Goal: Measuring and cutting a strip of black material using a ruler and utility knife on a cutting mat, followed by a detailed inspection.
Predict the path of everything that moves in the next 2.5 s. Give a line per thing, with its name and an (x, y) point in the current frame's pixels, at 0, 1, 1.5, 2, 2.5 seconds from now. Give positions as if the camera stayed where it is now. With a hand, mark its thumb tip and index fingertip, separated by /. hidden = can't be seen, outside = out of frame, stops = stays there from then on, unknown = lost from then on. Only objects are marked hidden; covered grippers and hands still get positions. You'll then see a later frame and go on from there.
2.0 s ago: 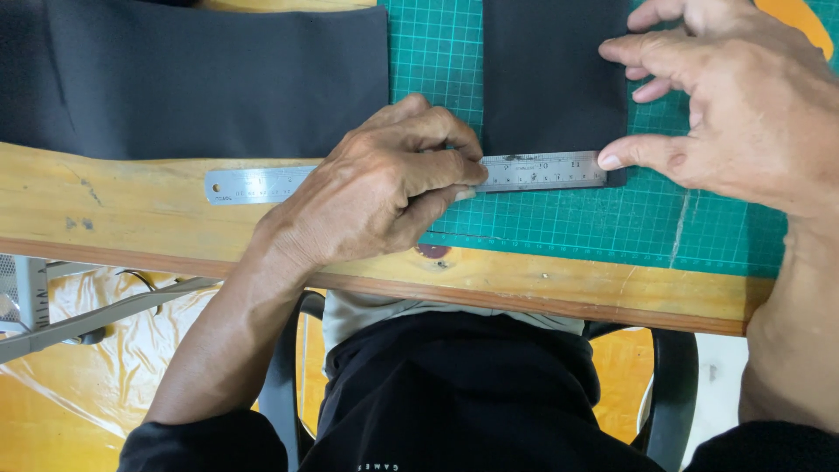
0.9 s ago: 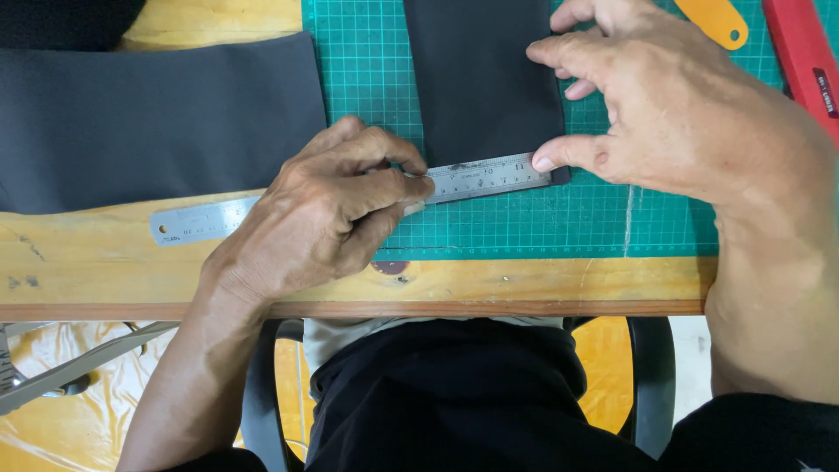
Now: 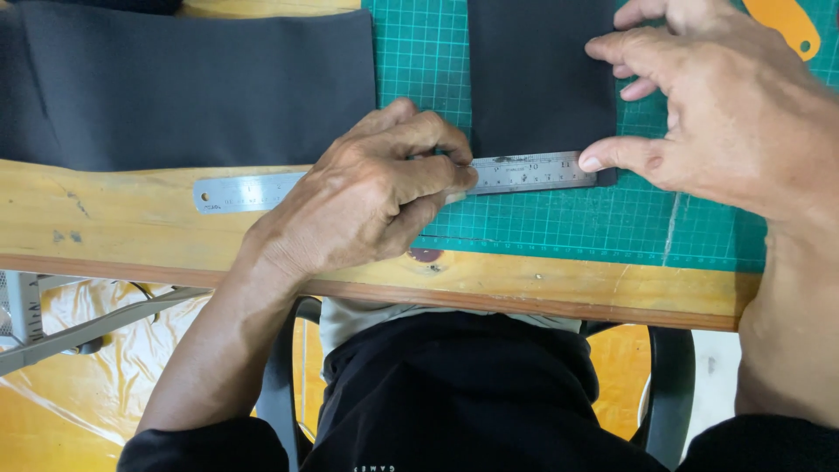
red utility knife: outside outside outside outside (838, 180)
left hand: (458, 187)/(473, 186) (548, 164)/(569, 179) (559, 178)/(587, 178) (551, 158)/(587, 181) (556, 171)/(597, 175)
right hand: (584, 166)/(595, 47) (594, 166)/(602, 47) (608, 164)/(611, 49) outside (803, 196)/outside

